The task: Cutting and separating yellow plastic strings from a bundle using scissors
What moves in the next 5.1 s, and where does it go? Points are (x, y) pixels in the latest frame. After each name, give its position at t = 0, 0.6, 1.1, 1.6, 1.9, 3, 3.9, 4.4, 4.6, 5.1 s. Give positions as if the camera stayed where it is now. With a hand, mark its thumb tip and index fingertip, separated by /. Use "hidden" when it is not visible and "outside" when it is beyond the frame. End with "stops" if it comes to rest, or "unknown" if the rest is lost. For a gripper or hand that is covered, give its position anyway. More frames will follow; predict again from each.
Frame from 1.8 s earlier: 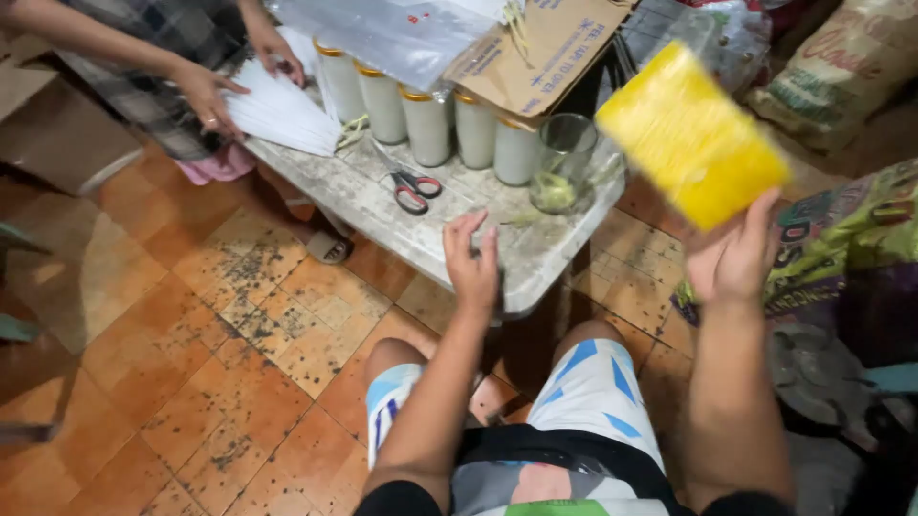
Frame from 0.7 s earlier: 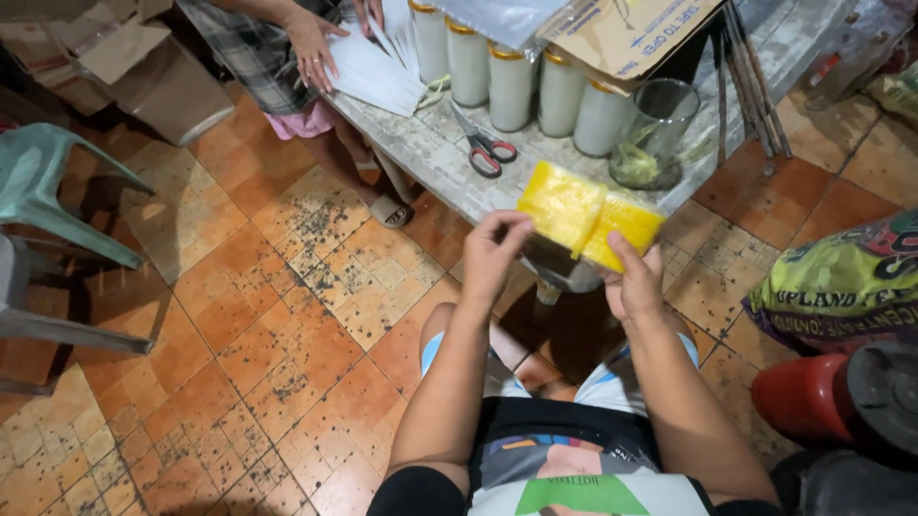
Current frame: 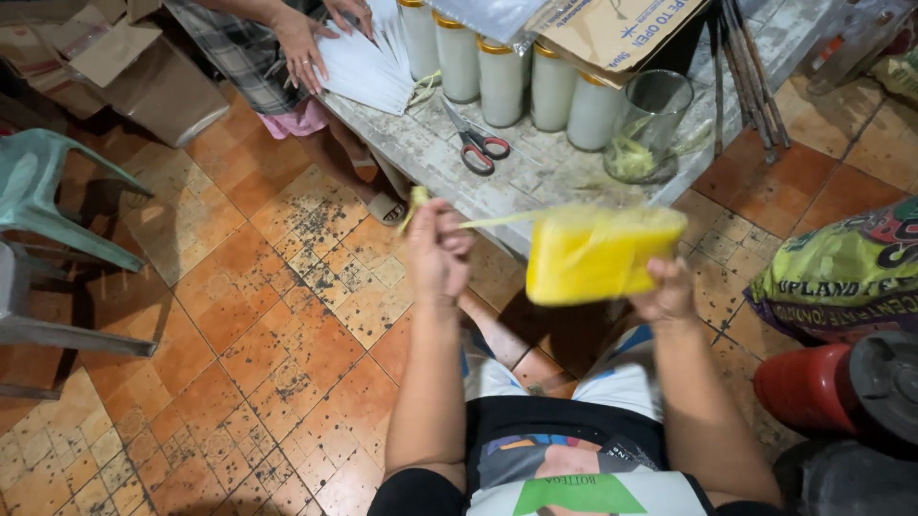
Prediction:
yellow plastic twine roll: (602, 255) (594, 221) (601, 203) (597, 192) stops
left hand: (421, 200)/(438, 198) (343, 225)/(347, 210) (143, 447)/(152, 456) (452, 293)/(474, 300) (546, 251)/(550, 244) (468, 210)/(463, 189) (500, 222)/(501, 205) (551, 271)/(498, 207) stops
right hand: (647, 255)/(645, 206) (618, 225)/(636, 218) (623, 213)/(642, 208) (642, 205)/(727, 195) (541, 315)/(536, 266) (556, 283)/(539, 285) (546, 269)/(529, 268) (571, 298)/(555, 291) (574, 303)/(556, 296) (577, 325)/(565, 320)

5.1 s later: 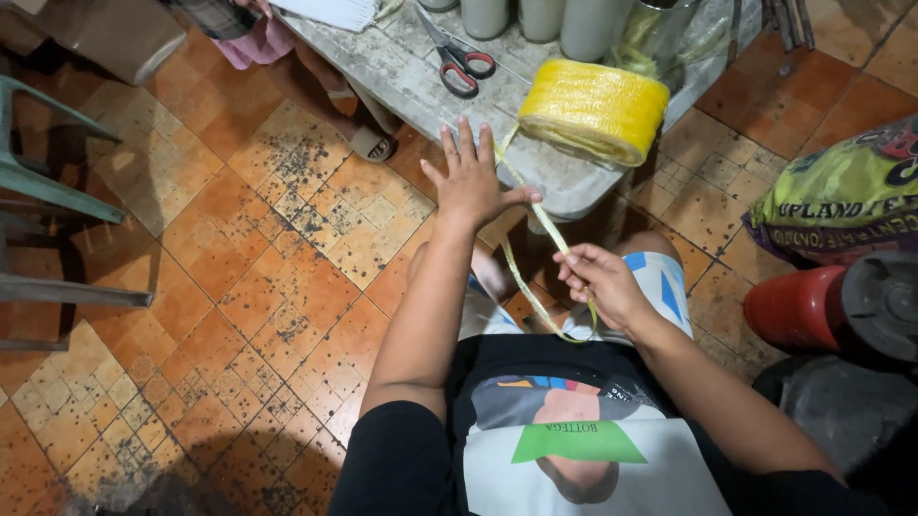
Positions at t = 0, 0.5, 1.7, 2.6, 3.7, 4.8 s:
red and black scissors: (455, 59) (455, 59) (457, 49) (420, 107) (518, 292) (510, 301)
left hand: (544, 199)/(486, 130) (536, 152)/(579, 137) (468, 50)/(469, 44) (441, 125)/(410, 93) (514, 338)/(535, 305) (509, 342)/(529, 311)
right hand: (570, 258)/(558, 253) (571, 167)/(566, 180) (678, 120)/(662, 124) (639, 142)/(621, 132) (619, 172)/(592, 178) (592, 195)/(613, 119)

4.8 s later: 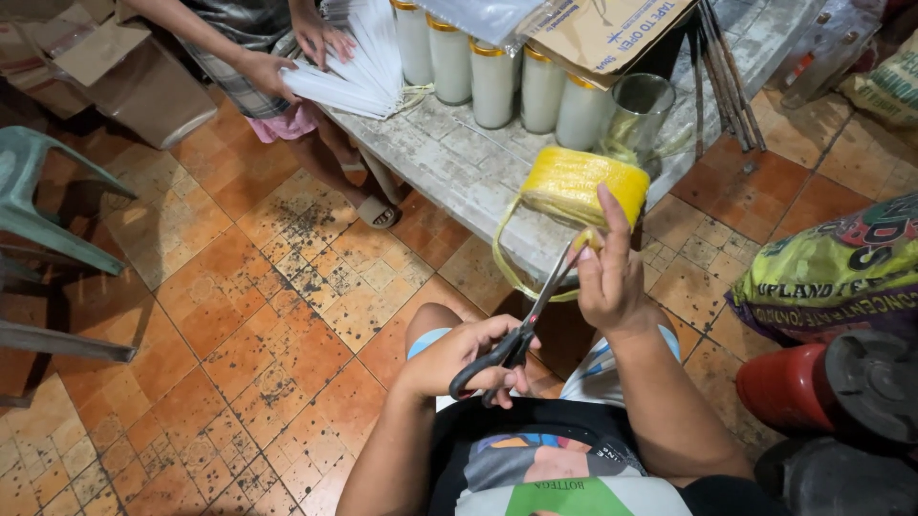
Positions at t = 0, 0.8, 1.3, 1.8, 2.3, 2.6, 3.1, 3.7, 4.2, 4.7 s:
red and black scissors: (525, 330) (522, 300) (470, 181) (484, 169) stops
bunch of cut yellow plastic strings: hidden hidden (576, 294) (587, 231) (538, 228) (555, 288) (569, 323) (679, 331) (631, 322) (642, 275)
left hand: (517, 381)/(535, 353) (530, 342)/(541, 284) (463, 206)/(455, 180) (567, 217)/(568, 190) (523, 200)/(515, 201) (569, 372)/(565, 339) (564, 387)/(559, 384) (601, 341)/(594, 274) (549, 231)/(552, 223) (460, 191)/(457, 184)
right hand: (590, 250)/(607, 188) (540, 261)/(529, 261) (618, 210)/(591, 215) (594, 227)/(566, 228) (578, 243)/(538, 251) (549, 281)/(537, 286) (570, 250)/(554, 255) (570, 328)/(590, 329) (605, 262)/(596, 282) (639, 237)/(617, 255)

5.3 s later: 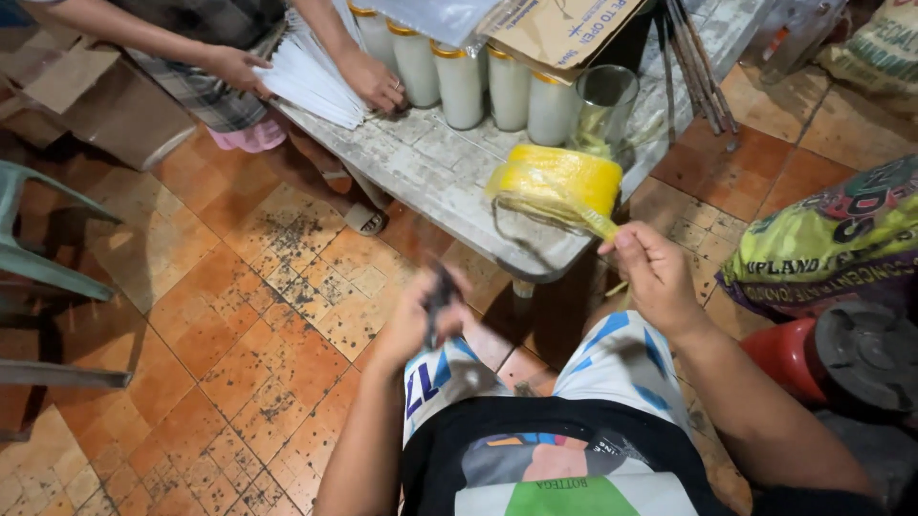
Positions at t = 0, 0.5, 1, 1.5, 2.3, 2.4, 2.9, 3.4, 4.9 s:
red and black scissors: (439, 301) (522, 318) (548, 330) (542, 337) (528, 321) (490, 282) (469, 174) (452, 187) (452, 187)
bunch of cut yellow plastic strings: (617, 258) (585, 270) (591, 301) (585, 309) (574, 294) (577, 294) (583, 269) (552, 272) (505, 267)
left hand: (473, 317)/(468, 294) (529, 359)/(536, 308) (538, 373)/(562, 338) (527, 388)/(561, 366) (551, 351)/(563, 314) (518, 305)/(527, 275) (453, 193)/(450, 184) (568, 297)/(568, 248) (484, 260)/(482, 255)
right hand: (623, 233)/(600, 251) (600, 271)/(581, 283) (602, 304)/(590, 318) (599, 319)/(589, 335) (592, 286)/(583, 314) (601, 279)/(590, 305) (606, 252)/(585, 278) (563, 285)/(560, 292) unknown

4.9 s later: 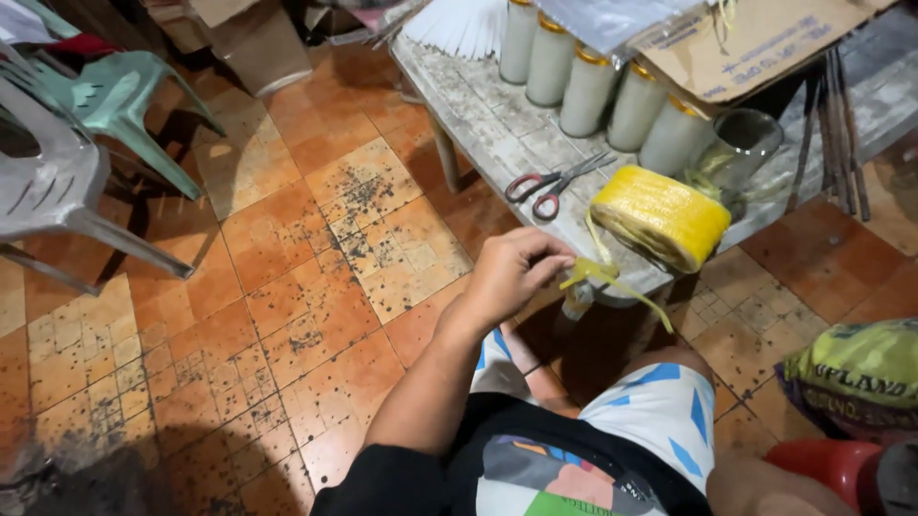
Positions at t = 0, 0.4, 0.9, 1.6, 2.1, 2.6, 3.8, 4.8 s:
yellow plastic twine roll: (658, 218) (658, 218) (658, 218) (658, 218) (658, 218) (658, 218) (658, 218) (680, 231)
red and black scissors: (552, 183) (552, 183) (552, 183) (570, 176) (555, 183) (545, 335) (553, 194) (558, 188)
bunch of cut yellow plastic strings: (595, 274) (612, 275) (634, 344) (646, 383) (634, 372) (629, 369) (661, 364) hidden
left hand: (577, 260)/(576, 254) (593, 284)/(599, 276) (618, 390)/(616, 391) (552, 216)/(553, 213) (533, 210)/(524, 204) (522, 369)/(532, 347) (548, 234)/(544, 192) (641, 265)/(675, 207)

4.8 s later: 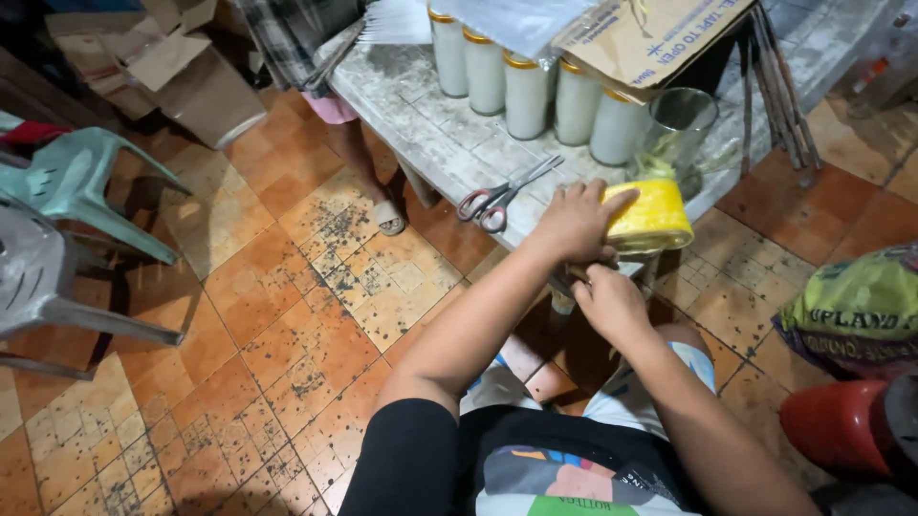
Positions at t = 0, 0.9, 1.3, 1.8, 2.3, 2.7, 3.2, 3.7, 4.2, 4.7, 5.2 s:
yellow plastic twine roll: (641, 216) (598, 196) (602, 204) (606, 200) (596, 189) stops
bunch of cut yellow plastic strings: hidden (663, 353) (677, 360) (718, 433) (630, 402) (624, 361) (621, 355) (633, 379) (619, 390) (629, 376) (629, 383)
left hand: (614, 254)/(634, 192) (574, 196)/(553, 183) (630, 268)/(599, 209) (554, 205)/(583, 188) (606, 315)/(618, 324) (587, 303)/(591, 319) (615, 342)/(618, 358) (607, 350)/(612, 351) (605, 340)/(609, 360) (633, 366)/(644, 392) (638, 375)/(659, 392)
right hand: (577, 284)/(591, 289) (667, 304)/(657, 311) (681, 312)/(672, 325) (738, 380)/(732, 398) (625, 347)/(615, 354) (641, 268)/(630, 270) (647, 253)/(627, 249) (662, 291)/(642, 282) (653, 285)/(611, 288) (637, 260)/(618, 270) (639, 266)/(620, 277)

